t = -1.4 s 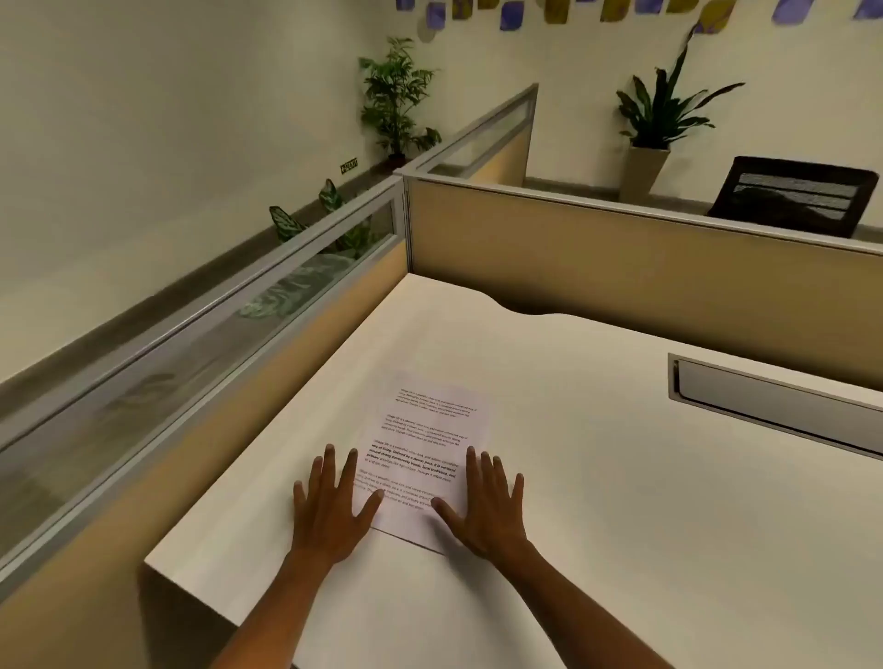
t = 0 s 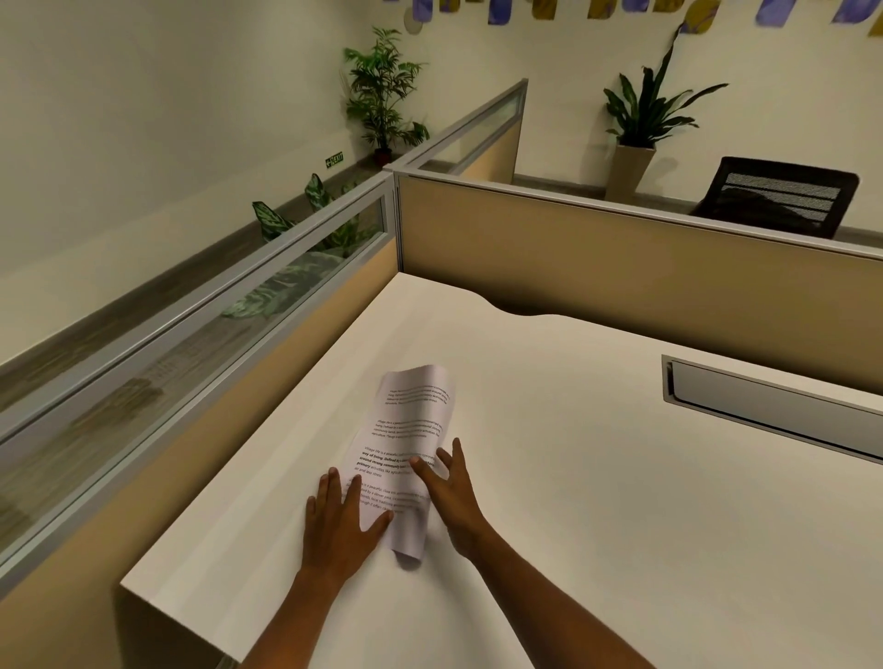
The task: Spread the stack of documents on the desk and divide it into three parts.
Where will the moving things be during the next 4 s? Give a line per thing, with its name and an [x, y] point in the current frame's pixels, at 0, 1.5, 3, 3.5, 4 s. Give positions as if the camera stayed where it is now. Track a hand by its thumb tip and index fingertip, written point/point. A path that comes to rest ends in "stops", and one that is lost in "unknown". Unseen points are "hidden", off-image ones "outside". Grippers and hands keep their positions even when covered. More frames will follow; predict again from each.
printed paper sheet: [404, 452] [536, 479] [853, 568] outside [879, 651]
printed paper sheet: hidden hidden [721, 495] [687, 498] [711, 514]
left hand: [390, 506]/[355, 477] [478, 480]/[468, 507] [661, 497]/[662, 503] [627, 503]/[616, 499] [646, 518]/[638, 515]
right hand: [410, 455]/[454, 440] [586, 494]/[585, 486] outside outside outside

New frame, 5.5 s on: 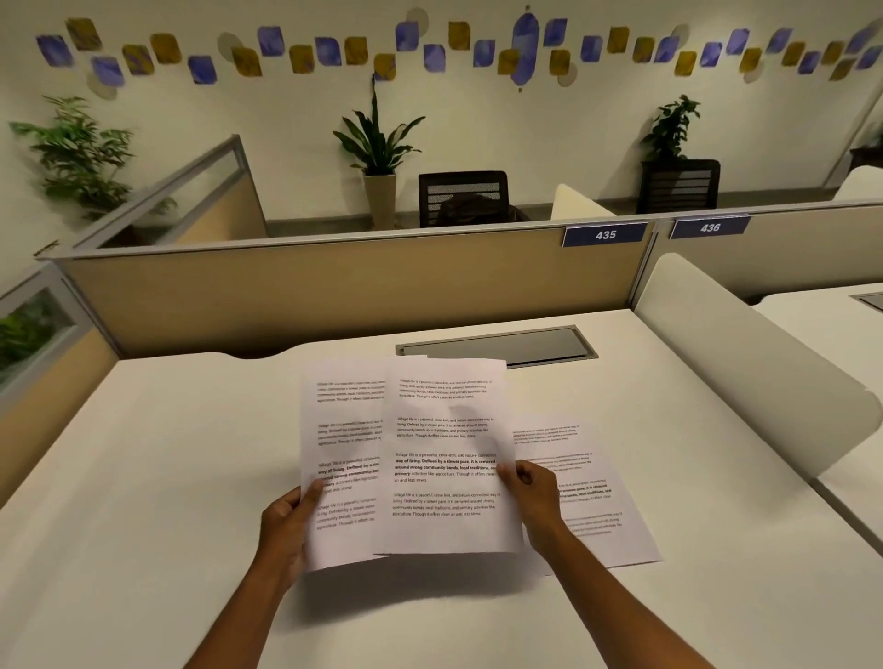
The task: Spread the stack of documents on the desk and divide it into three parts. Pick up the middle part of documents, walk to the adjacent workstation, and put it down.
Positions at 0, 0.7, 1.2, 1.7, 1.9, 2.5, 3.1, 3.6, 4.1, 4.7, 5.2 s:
printed paper sheet: [577, 487] [577, 487] [577, 487] [577, 487] [577, 487] [577, 487] [577, 487] [577, 487] [577, 487] [557, 487] [554, 483]
printed paper sheet: [448, 454] [410, 509] stops
printed paper sheet: [348, 462] [217, 493] [225, 501] [234, 500] [226, 503] [228, 524] [254, 496] stops
left hand: [325, 486]/[331, 488] [153, 527]/[162, 524] [161, 534]/[170, 532] [170, 532]/[180, 532] [157, 537]/[169, 536] [139, 567]/[133, 546] [198, 519]/[187, 499] [366, 493]/[355, 456] [499, 507]/[486, 463] [568, 529]/[528, 483] [560, 535]/[532, 489]
right hand: [498, 465]/[512, 488] [453, 506]/[457, 524] [438, 498]/[456, 482] [278, 521]/[299, 510] [277, 529]/[293, 519] [277, 544]/[295, 533] [317, 510]/[344, 486] [466, 503]/[504, 481] [585, 517]/[626, 502] [598, 501]/[631, 484] [599, 468]/[617, 472]

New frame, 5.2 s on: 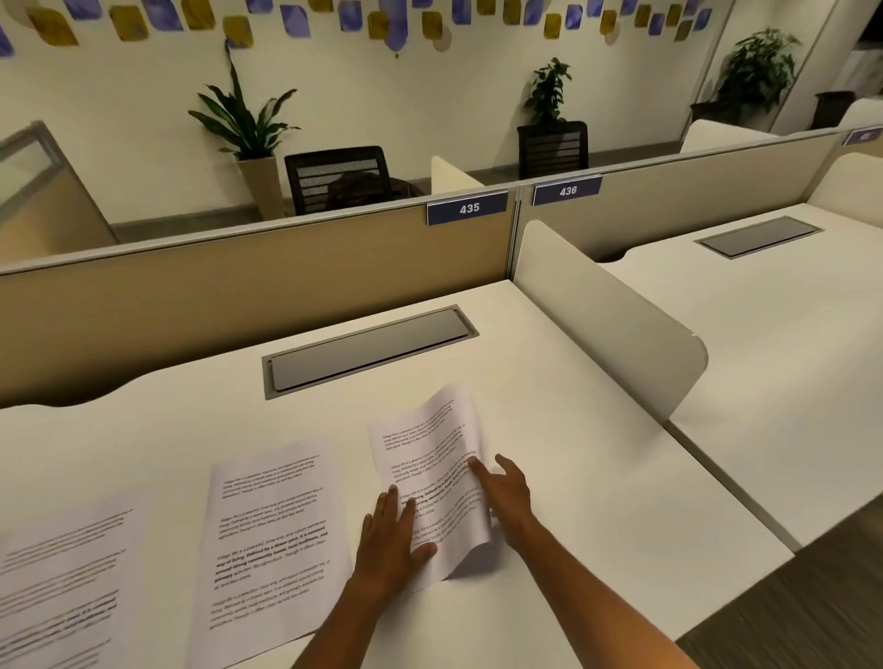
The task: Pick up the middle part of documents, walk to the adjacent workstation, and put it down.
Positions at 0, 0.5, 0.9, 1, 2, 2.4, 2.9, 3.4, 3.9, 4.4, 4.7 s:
printed paper sheet: [436, 479] [451, 494] [489, 485] [511, 502] outside outside outside outside outside outside [855, 307]
left hand: [435, 538]/[409, 493] [427, 542]/[409, 491] [437, 521]/[423, 510] [453, 532]/[438, 549] outside outside outside outside outside outside [861, 314]/[854, 315]
right hand: [468, 460]/[492, 456] [504, 482]/[503, 484] [549, 521]/[552, 520] [574, 543]/[577, 541] outside outside outside outside outside outside outside

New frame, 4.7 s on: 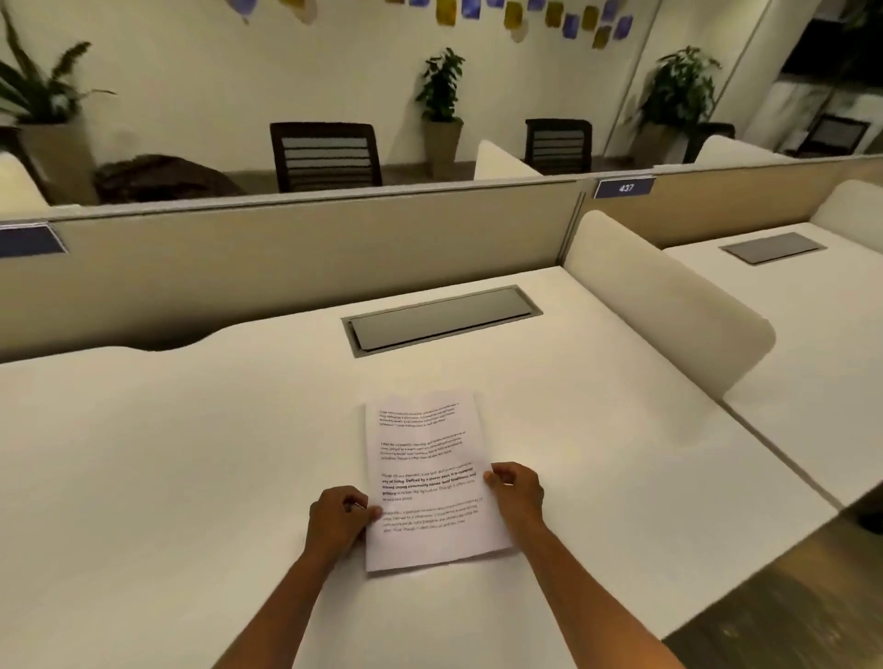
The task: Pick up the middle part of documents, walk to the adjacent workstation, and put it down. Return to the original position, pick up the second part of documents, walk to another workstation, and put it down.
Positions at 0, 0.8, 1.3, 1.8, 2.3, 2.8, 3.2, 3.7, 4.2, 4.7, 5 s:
printed paper sheet: [432, 477] [413, 471] [414, 480] [400, 479] stops
left hand: [382, 514]/[367, 516] [375, 519]/[352, 523] [379, 531]/[355, 497] [365, 535]/[312, 509] outside outside unknown
right hand: [489, 476]/[490, 473] [468, 466]/[468, 451] [468, 467]/[466, 455] [421, 464]/[423, 423] [208, 644]/[210, 551] outside unknown

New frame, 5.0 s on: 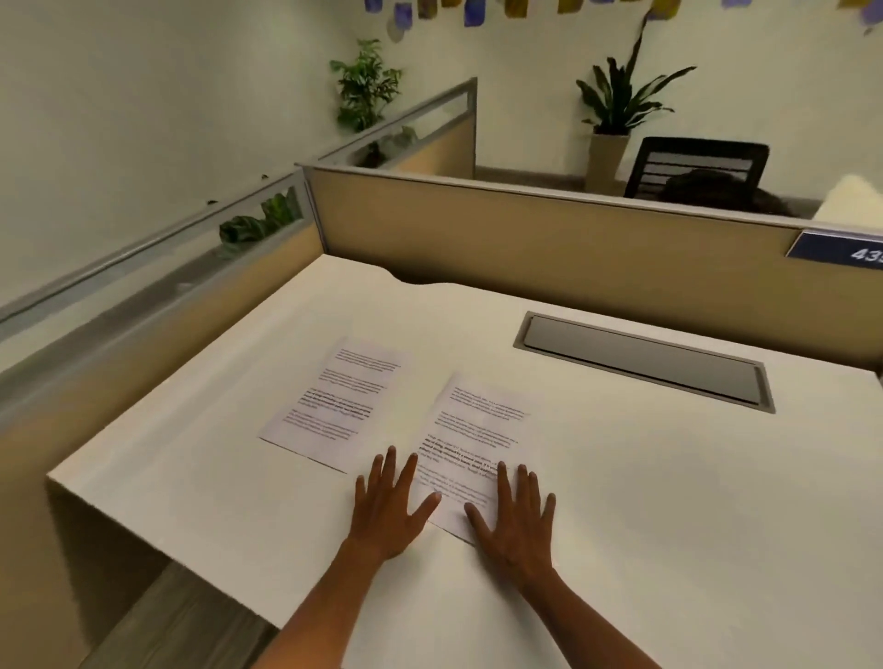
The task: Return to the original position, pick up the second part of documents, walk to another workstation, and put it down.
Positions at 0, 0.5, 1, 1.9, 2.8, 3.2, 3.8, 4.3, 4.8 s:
printed paper sheet: [469, 452] [462, 440] [459, 424] [483, 440] [635, 597] outside hidden hidden hidden
left hand: [436, 494]/[410, 448] [434, 450]/[428, 421] [437, 483]/[435, 428] [401, 485]/[431, 438] [548, 481]/[561, 515] outside unknown
right hand: [473, 504]/[506, 462] [451, 456]/[497, 438] [435, 437]/[482, 423] [452, 417]/[487, 440] [696, 651]/[704, 640] outside unknown

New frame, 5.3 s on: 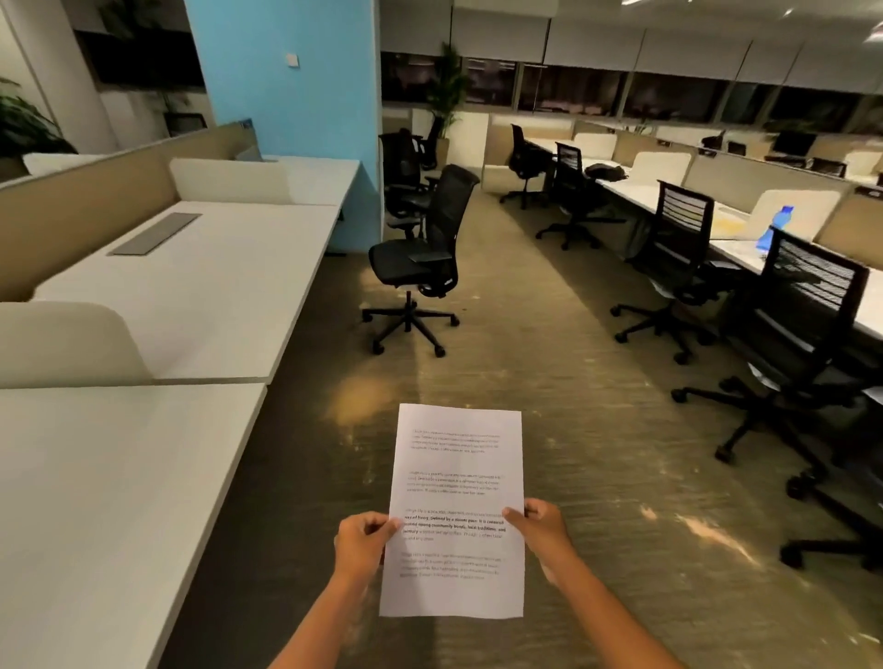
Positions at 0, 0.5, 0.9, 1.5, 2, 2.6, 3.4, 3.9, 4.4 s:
printed paper sheet: [457, 509] [420, 351] [404, 300] [360, 247] [295, 245] [245, 247] [239, 251] stops
left hand: [400, 526]/[403, 536] [382, 358]/[383, 363] [375, 306]/[377, 310] [339, 256]/[340, 261] [276, 255]/[276, 256] [236, 258]/[223, 253] [233, 259]/[221, 258] [248, 254]/[222, 261] [249, 262]/[232, 276]
right hand: [505, 515]/[504, 513] [452, 358]/[453, 357] [428, 304]/[429, 302] [380, 244]/[379, 241] [309, 236]/[307, 234] [253, 234]/[252, 233] [245, 238]/[243, 239] [244, 242]/[240, 245] [247, 235]/[237, 248]

